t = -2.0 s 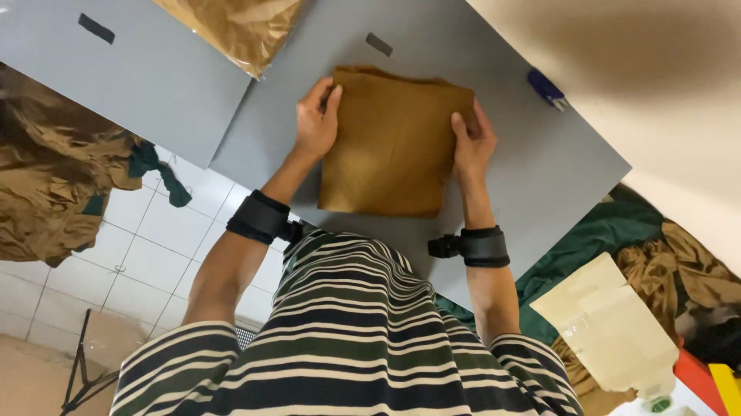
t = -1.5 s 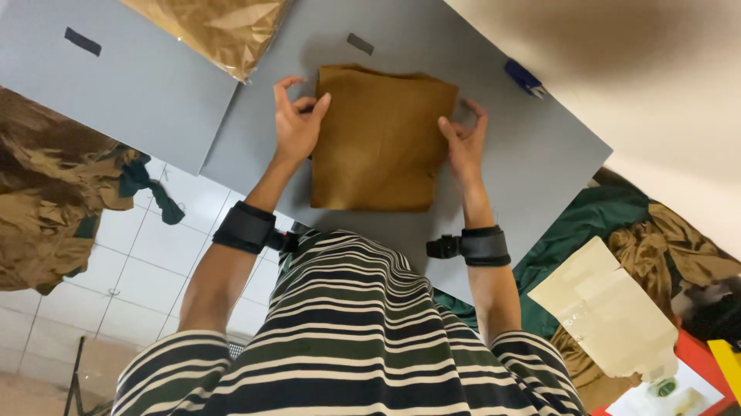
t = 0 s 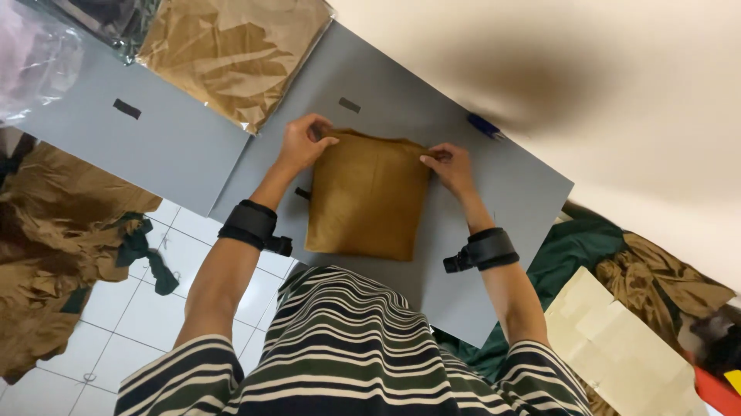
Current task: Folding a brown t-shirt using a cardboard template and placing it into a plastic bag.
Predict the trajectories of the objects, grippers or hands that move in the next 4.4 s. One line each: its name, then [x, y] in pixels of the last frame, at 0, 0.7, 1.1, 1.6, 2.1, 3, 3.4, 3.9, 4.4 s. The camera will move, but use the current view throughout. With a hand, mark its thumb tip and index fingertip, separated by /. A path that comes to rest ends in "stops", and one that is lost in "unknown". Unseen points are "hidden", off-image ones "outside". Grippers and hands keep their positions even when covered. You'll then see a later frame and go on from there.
folded brown t-shirt: [367, 194] [383, 172] [383, 161] [383, 161] [383, 161] [422, 124] [417, 143] [398, 142] [359, 202]
left hand: [339, 141]/[330, 124] [335, 143]/[328, 143] [367, 178]/[360, 148] [373, 210]/[366, 168] [365, 191]/[362, 143] [365, 82]/[374, 75] [341, 106]/[359, 96] [356, 195]/[370, 178] [315, 157]/[320, 153]
right hand: [423, 160]/[430, 152] [427, 160]/[433, 162] [410, 172]/[426, 151] [377, 203]/[405, 177] [375, 197]/[402, 161] [466, 159]/[479, 149] [368, 233]/[372, 214] [424, 156]/[433, 113] [390, 260]/[406, 243]

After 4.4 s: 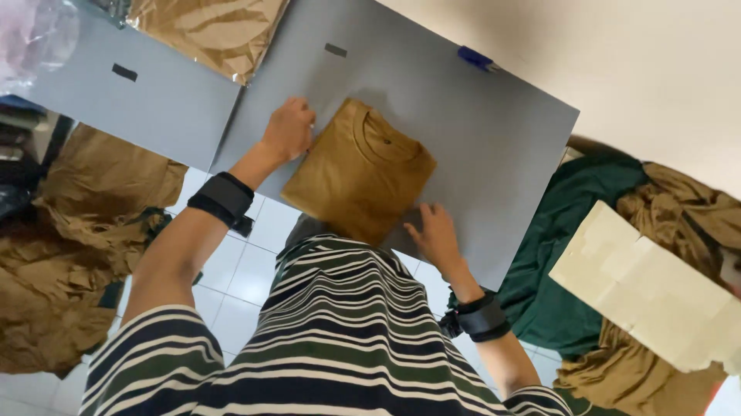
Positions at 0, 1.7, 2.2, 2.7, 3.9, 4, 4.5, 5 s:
folded brown t-shirt: [360, 171] [371, 181] [374, 166] [376, 150] [349, 176] [346, 174] [346, 165] [350, 161]
right hand: [403, 227]/[418, 207] [453, 169]/[454, 172] unknown

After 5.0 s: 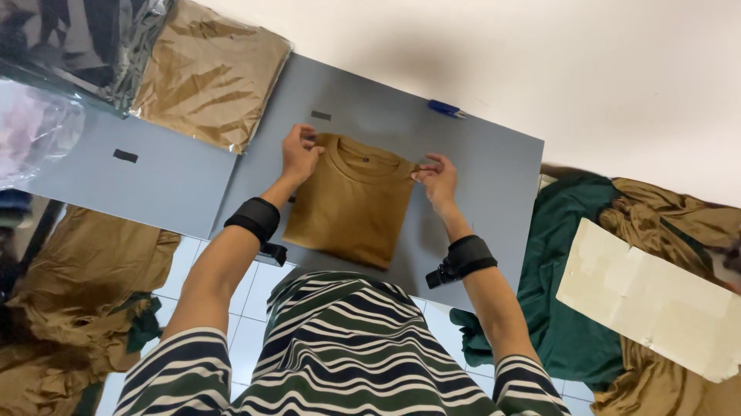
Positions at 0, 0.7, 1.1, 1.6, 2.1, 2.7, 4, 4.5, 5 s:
folded brown t-shirt: [351, 200] [358, 192] [358, 192] [358, 192] [357, 196] [391, 186] [421, 187] [408, 203] [408, 203]
clear plastic bag: hidden hidden hidden hidden hidden hidden [255, 193] [372, 208] [387, 214]
left hand: [322, 147]/[312, 129] [352, 178]/[319, 141] [352, 170]/[330, 134] [338, 230]/[312, 190] [211, 190]/[205, 186] [80, 173]/[49, 155] [204, 198]/[216, 214] [308, 180]/[317, 196] [292, 180]/[326, 190]
right hand: [414, 175]/[425, 155] [374, 203]/[406, 174] [373, 193]/[397, 159] [360, 252]/[373, 213] [374, 272]/[371, 236] [364, 257]/[382, 223] [374, 234]/[402, 212] [483, 218]/[432, 203] [448, 207]/[469, 181]

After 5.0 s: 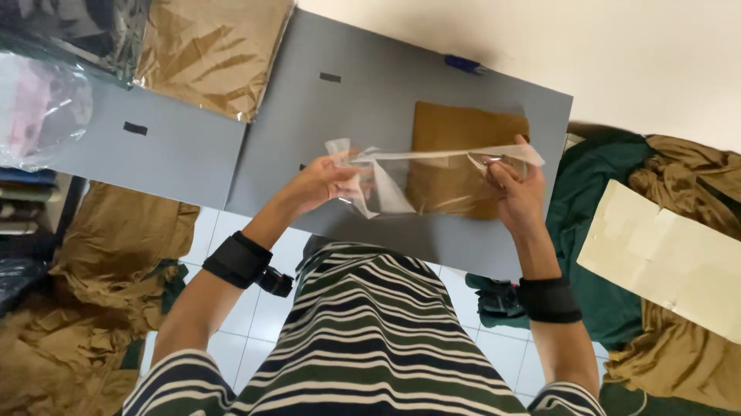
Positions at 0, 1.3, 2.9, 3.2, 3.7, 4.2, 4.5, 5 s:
clear plastic bag: [431, 179] [347, 177] [409, 134] [421, 139] [447, 129] [443, 117] [403, 116] [316, 98]
left hand: [330, 148]/[364, 157] [374, 128]/[352, 133] [445, 200]/[461, 172] [413, 199]/[411, 194] [388, 206]/[382, 206] [378, 205]/[370, 212] [350, 186]/[341, 192] [308, 173]/[299, 185]
right hand: [497, 169]/[519, 139] [347, 174]/[363, 110] [428, 155]/[427, 126] [419, 148]/[441, 115] [413, 145]/[471, 94] [402, 155]/[450, 100] [374, 192]/[353, 156] [374, 222]/[368, 213]

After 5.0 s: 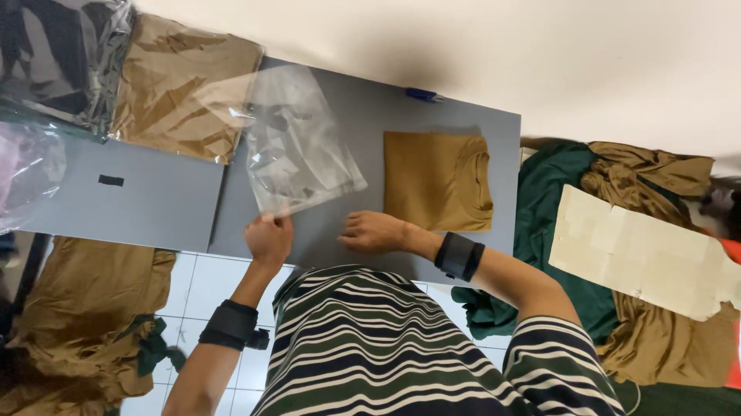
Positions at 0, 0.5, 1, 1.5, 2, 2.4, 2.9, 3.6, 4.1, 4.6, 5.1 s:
folded brown t-shirt: [437, 181] [435, 167] [424, 189] [425, 189] [466, 130] [426, 209] [412, 218] [395, 202] [406, 221] [418, 224] [416, 229]
clear plastic bag: [289, 139] [285, 124] [285, 124] [285, 124] [285, 124] [285, 124] [285, 124] [285, 124] [285, 124] [288, 109] [308, 101]
left hand: [286, 207]/[278, 221] [349, 190]/[334, 195] [405, 167]/[411, 142] [407, 161]/[410, 149] [416, 172]/[425, 164] [385, 240]/[387, 233] [380, 217]/[371, 209] [364, 202]/[355, 211] [369, 201]/[361, 205] [315, 169]/[316, 153] [334, 139]/[332, 136]
right hand: [353, 246]/[346, 238] [448, 148]/[447, 125] [438, 176]/[449, 149] [433, 168]/[437, 163] [470, 181]/[467, 173] [430, 246]/[423, 230] [420, 217]/[419, 219] [411, 215]/[419, 206] [405, 231]/[413, 227] [419, 226]/[414, 224] [413, 232]/[404, 229]

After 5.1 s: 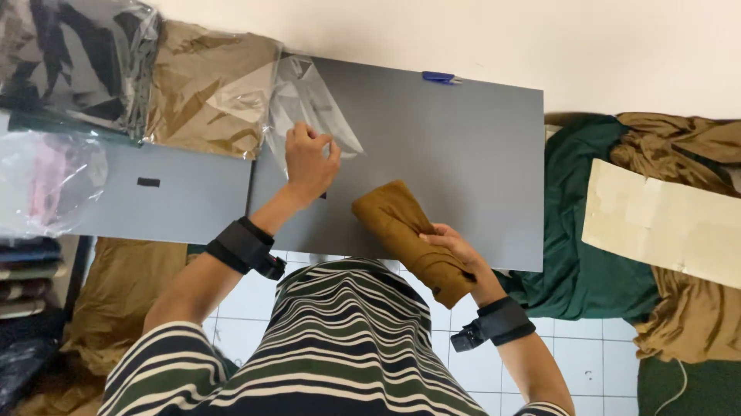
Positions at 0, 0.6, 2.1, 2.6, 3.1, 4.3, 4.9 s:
folded brown t-shirt: [416, 242] [379, 238] [424, 210] [421, 216] [471, 213] [468, 173] [438, 181]
clear plastic bag: [301, 113] [294, 135] [314, 204] [342, 207] [418, 222] [454, 152] [440, 151]
left hand: [335, 145]/[332, 142] [365, 154]/[358, 154] [368, 226]/[364, 223] [372, 231]/[365, 227] [383, 264]/[376, 259] [399, 171]/[400, 180] [408, 173]/[392, 175]
right hand: [422, 236]/[414, 232] [390, 241]/[374, 220] [426, 218]/[423, 211] [430, 206]/[424, 206] [479, 214]/[483, 199] [457, 191]/[451, 167] [468, 180]/[452, 161]

